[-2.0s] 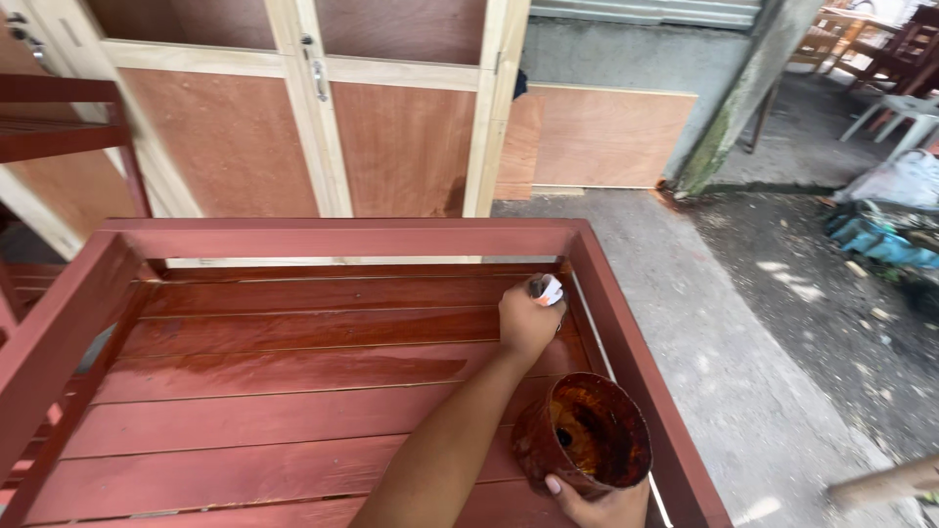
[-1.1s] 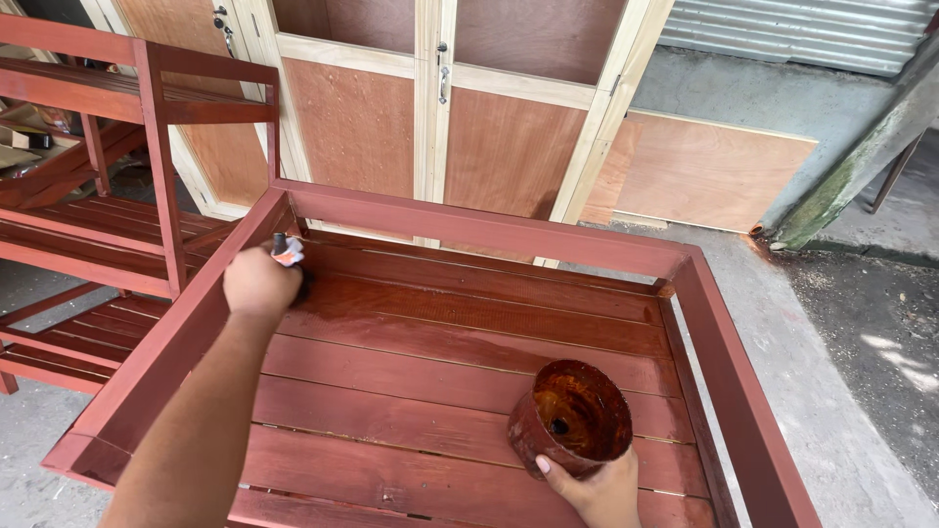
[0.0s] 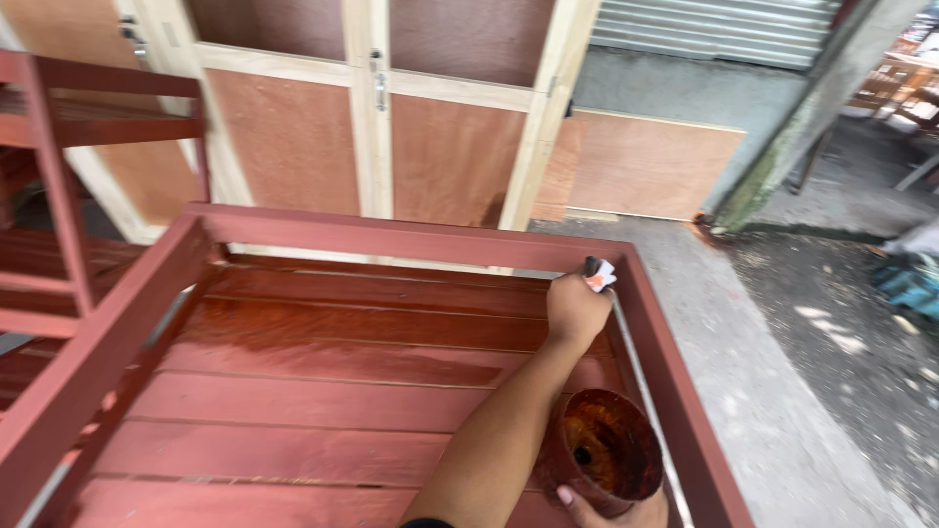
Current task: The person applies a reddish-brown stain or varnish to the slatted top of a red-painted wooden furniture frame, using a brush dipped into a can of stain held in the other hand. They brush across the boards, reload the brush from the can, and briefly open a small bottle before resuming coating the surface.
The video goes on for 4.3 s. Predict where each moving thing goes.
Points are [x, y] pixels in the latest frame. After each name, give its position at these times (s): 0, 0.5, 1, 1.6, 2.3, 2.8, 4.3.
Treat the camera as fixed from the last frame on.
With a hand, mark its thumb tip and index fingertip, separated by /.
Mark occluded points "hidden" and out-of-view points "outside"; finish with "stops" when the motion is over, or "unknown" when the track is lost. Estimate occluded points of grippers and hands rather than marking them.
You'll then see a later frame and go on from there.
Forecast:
paintbrush with white-wrapped handle: [597, 279] [528, 287] [339, 271] [338, 288] [330, 268] [572, 311] [524, 477]
open can of reddish-brown stain: [602, 452] [599, 460] [509, 413] [498, 416] [563, 430] [585, 449] [518, 454]
left hand: [606, 289]/[597, 280] [535, 284]/[521, 284] [344, 270]/[328, 267] [343, 289]/[337, 282] [339, 268]/[327, 274] [577, 313]/[574, 308] [519, 489]/[513, 484]
right hand: [564, 490]/[616, 430] [559, 494]/[608, 436] [481, 450]/[524, 391] [469, 453]/[515, 388] [533, 465]/[582, 401] [556, 491]/[604, 426] [474, 493]/[518, 407]

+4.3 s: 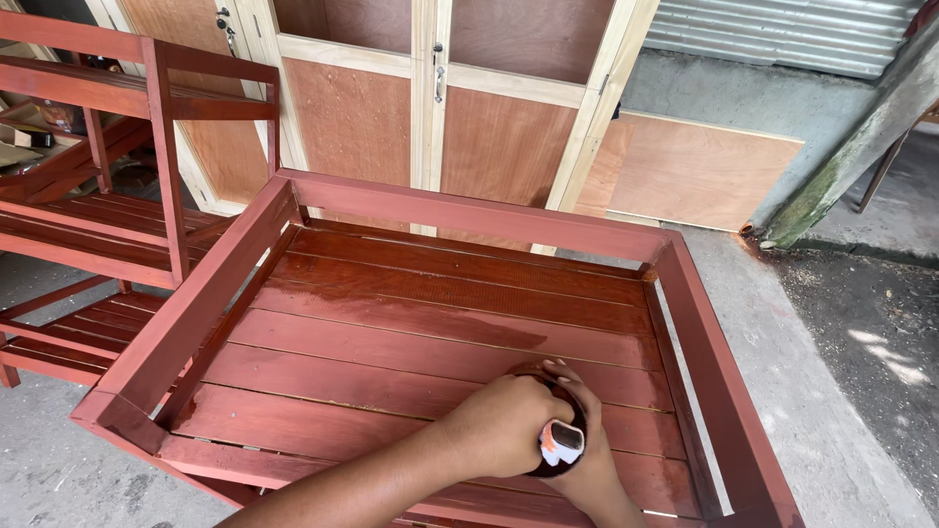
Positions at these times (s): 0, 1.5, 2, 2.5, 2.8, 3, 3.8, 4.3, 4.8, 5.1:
paintbrush with white-wrapped handle: [559, 436] [418, 304] [301, 289] [456, 342] [303, 297] [357, 308] [335, 284] [355, 282] [577, 336] [411, 311]
open can of reddish-brown stain: [553, 419] [578, 386] [579, 384] [572, 372] [553, 370] [553, 365] [575, 374] [624, 391] [639, 407] [630, 409]
left hand: [555, 446]/[549, 442] [422, 298]/[408, 290] [318, 285]/[303, 282] [456, 349]/[453, 336] [321, 302]/[308, 295] [350, 312]/[343, 301] [347, 284]/[334, 282] [365, 281]/[354, 280] [580, 337]/[581, 327] [425, 307]/[417, 295]
right hand: [508, 453]/[557, 376] [551, 426]/[602, 368] [553, 422]/[601, 369] [544, 407]/[594, 357] [528, 402]/[578, 354] [527, 396]/[578, 350] [545, 404]/[599, 355] [591, 419]/[654, 379] [604, 435]/[667, 397] [597, 436]/[658, 398]

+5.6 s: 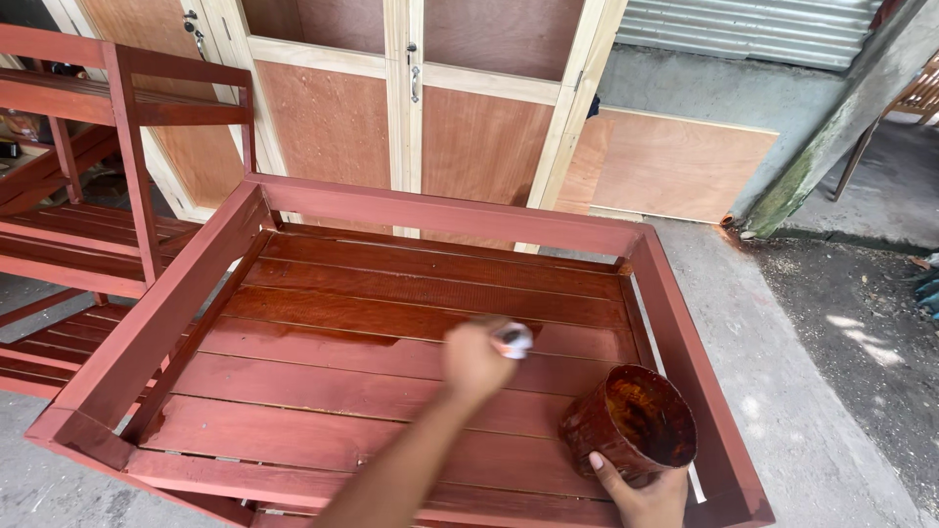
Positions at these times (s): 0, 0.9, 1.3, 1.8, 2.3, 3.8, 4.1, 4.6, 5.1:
paintbrush with white-wrapped handle: [506, 339] [428, 312] [613, 327] [412, 296] [527, 311] [481, 307] [333, 300] [499, 312] [526, 313]
open can of reddish-brown stain: [629, 425] [628, 449] [640, 476] [631, 468] [610, 464] [601, 447] [568, 439] [596, 457] [622, 441]
left hand: [517, 334]/[509, 329] [437, 326]/[437, 305] [616, 347]/[614, 324] [426, 309]/[419, 291] [544, 314]/[536, 309] [492, 307]/[483, 315] [353, 294]/[344, 297] [512, 309]/[501, 313] [538, 311]/[526, 315]
right hand: [595, 456]/[646, 411] [594, 480]/[637, 434] [600, 505]/[658, 452] [587, 496]/[639, 446] [573, 494]/[639, 446] [565, 473]/[628, 424] [536, 468]/[599, 411] [573, 478]/[635, 424] [582, 466]/[636, 411]

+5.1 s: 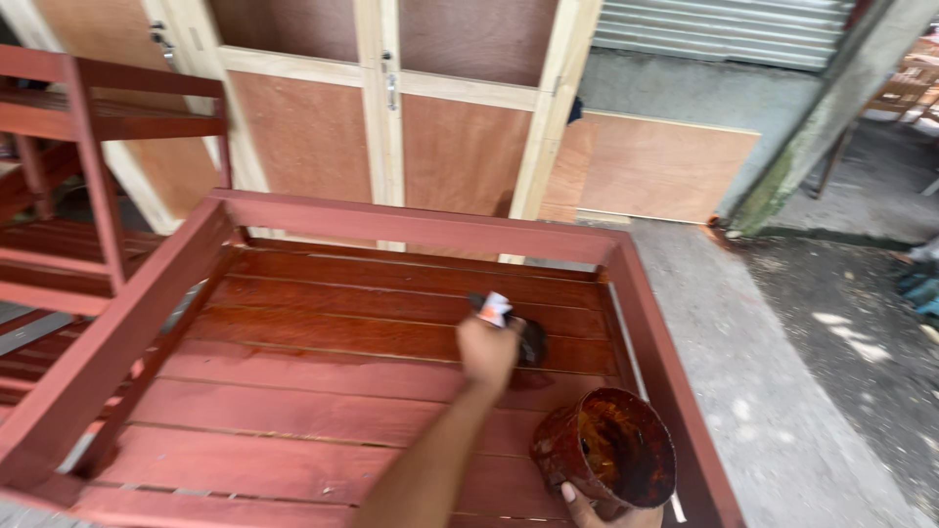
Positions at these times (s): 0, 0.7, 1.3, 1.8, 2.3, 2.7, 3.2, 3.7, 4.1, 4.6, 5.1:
paintbrush with white-wrapped handle: [508, 323] [246, 275] [584, 311] [488, 298] [286, 277] [468, 432] [533, 464] [513, 467] [510, 464] [515, 439] [360, 348]
open can of reddish-brown stain: [606, 453] [480, 435] [618, 455] [583, 439] [491, 454] [483, 511] outside outside outside outside [512, 480]
left hand: [519, 320]/[508, 325] [249, 278]/[242, 272] [584, 313]/[582, 316] [501, 294]/[492, 300] [308, 273]/[291, 276] [471, 452]/[471, 420] [536, 476]/[555, 454] [515, 472]/[515, 456] [513, 467]/[507, 454] [506, 439]/[511, 424] [355, 343]/[363, 337]
right hand: [567, 481]/[620, 422] [505, 465]/[562, 404] [577, 507]/[647, 446] [557, 495]/[616, 429] [502, 484]/[561, 417] [495, 482]/[561, 406] [504, 478]/[546, 388] [490, 485]/[493, 403] [487, 484]/[487, 402] [492, 468]/[511, 374] [518, 426]/[584, 367]

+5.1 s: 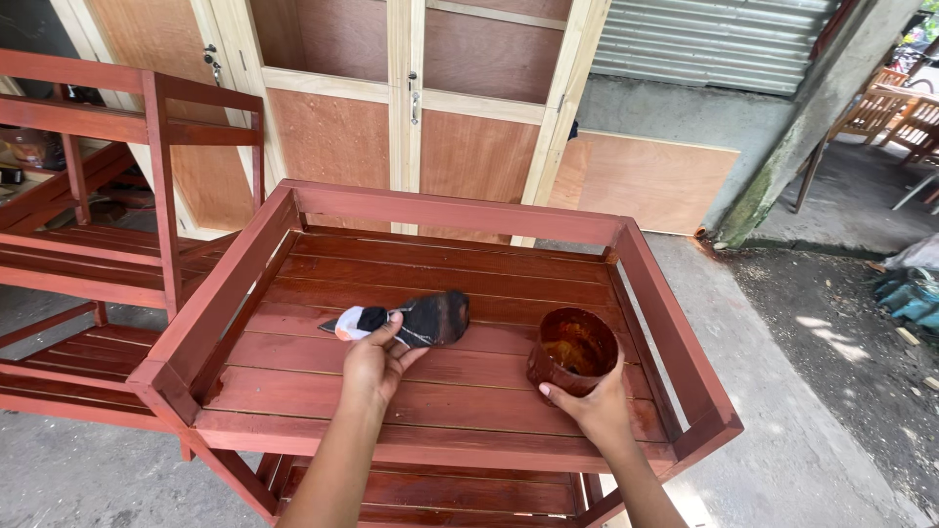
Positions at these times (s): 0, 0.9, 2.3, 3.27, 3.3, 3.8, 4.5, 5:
paintbrush with white-wrapped handle: [402, 321] [331, 325] [321, 345] [310, 331] [301, 330] [401, 345] [436, 325] [405, 311]
open can of reddish-brown stain: [572, 353] [603, 336] stops
left hand: [399, 316]/[403, 313] [340, 327]/[330, 314] [326, 348]/[315, 335] [311, 331]/[302, 322] [302, 330]/[294, 321] [397, 341]/[387, 331] [442, 321]/[433, 316] [411, 301]/[403, 304]
right hand: [542, 386]/[597, 336] [470, 413]/[484, 353] [483, 435]/[489, 381] [479, 429]/[486, 373] [480, 431]/[488, 377] stops

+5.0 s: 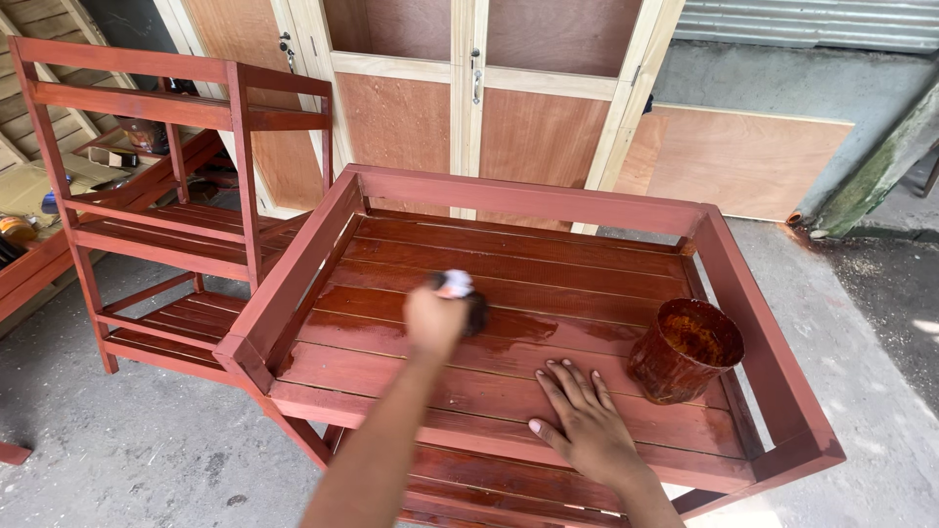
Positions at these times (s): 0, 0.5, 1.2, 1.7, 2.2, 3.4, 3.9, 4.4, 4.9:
paintbrush with white-wrapped handle: [461, 296] [324, 236] [343, 266] [323, 266] [470, 298] [508, 294] [686, 344] [575, 324] [688, 334]
open can of reddish-brown stain: [684, 352] [684, 352] [684, 352] [684, 352] [684, 352] [720, 429] [734, 483] [723, 482] [728, 498]
left hand: [467, 287]/[458, 289] [324, 244]/[323, 226] [341, 266]/[342, 259] [325, 265]/[324, 258] [474, 295]/[472, 290] [512, 302]/[515, 285] [691, 357]/[680, 339] [585, 330]/[583, 308] [694, 336]/[694, 313]
right hand: [533, 422]/[544, 372] [537, 421]/[545, 366] [533, 427]/[542, 371] [526, 430]/[540, 374] [553, 422]/[570, 380] [668, 455]/[759, 424] [673, 503]/[745, 482] [666, 502]/[732, 482] [669, 520]/[730, 497]

